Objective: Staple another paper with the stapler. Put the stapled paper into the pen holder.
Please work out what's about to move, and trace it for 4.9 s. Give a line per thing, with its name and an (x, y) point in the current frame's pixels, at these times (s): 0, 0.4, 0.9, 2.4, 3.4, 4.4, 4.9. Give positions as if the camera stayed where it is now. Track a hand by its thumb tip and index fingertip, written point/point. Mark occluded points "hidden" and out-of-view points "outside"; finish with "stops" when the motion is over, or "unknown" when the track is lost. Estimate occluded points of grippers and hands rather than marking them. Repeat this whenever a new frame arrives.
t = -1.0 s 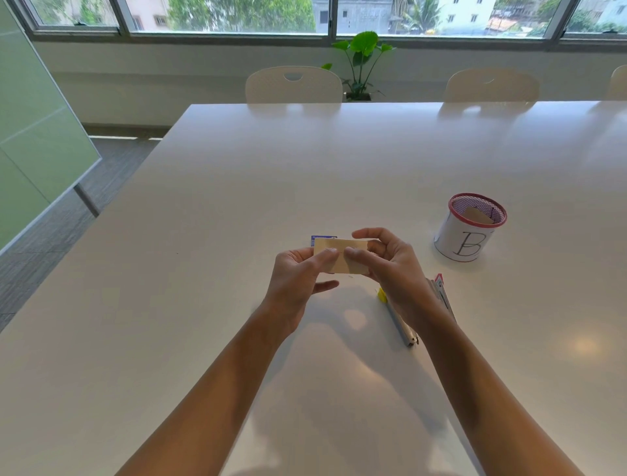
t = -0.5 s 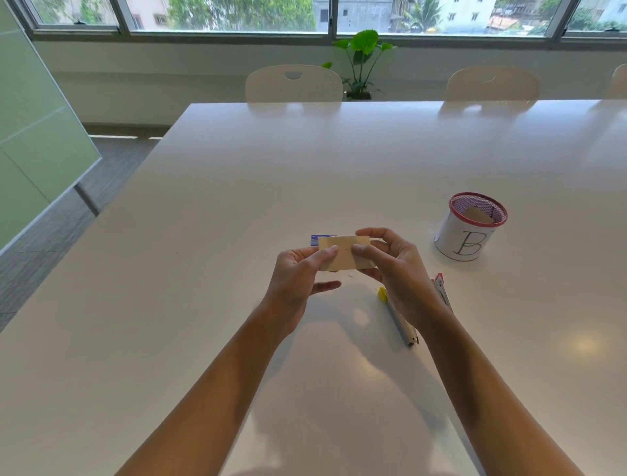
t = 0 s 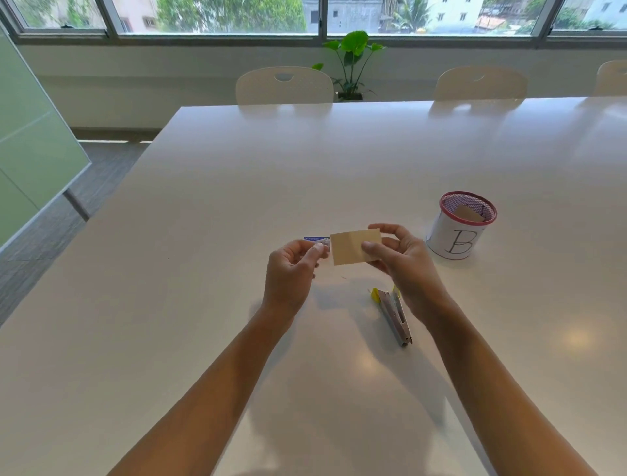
tan folded paper: (356, 246) (442, 199) (476, 202) (466, 212) stops
left hand: (314, 243)/(323, 250) (294, 242)/(300, 242) (295, 247)/(301, 248) (344, 277)/(345, 272) (345, 277)/(343, 274) (341, 269)/(346, 263) (348, 276)/(352, 267)
right hand: (368, 241)/(371, 226) (459, 195)/(464, 179) (483, 193)/(494, 169) (378, 282)/(377, 282) (393, 251)/(399, 241) (445, 226)/(439, 216) (478, 200)/(478, 193)

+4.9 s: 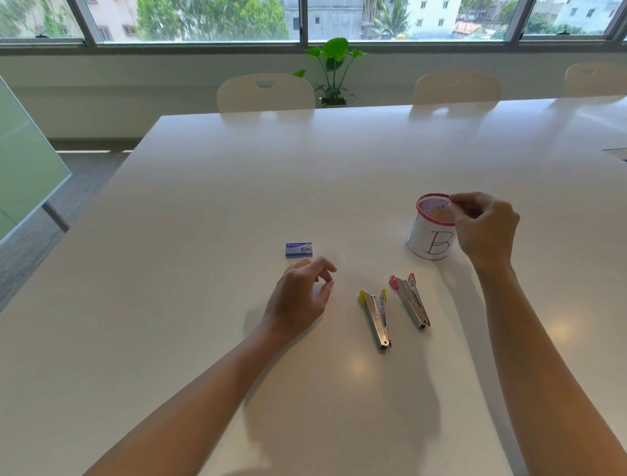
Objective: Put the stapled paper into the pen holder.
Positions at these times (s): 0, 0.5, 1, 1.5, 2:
left hand: (330, 281)/(333, 272) (361, 255)/(360, 252) (435, 202)/(436, 194) (437, 202)/(441, 193) (423, 206)/(420, 195)
right hand: (452, 202)/(453, 196) (463, 213)/(457, 209) (469, 220)/(463, 212) (466, 218)/(461, 209) (462, 219)/(458, 210)

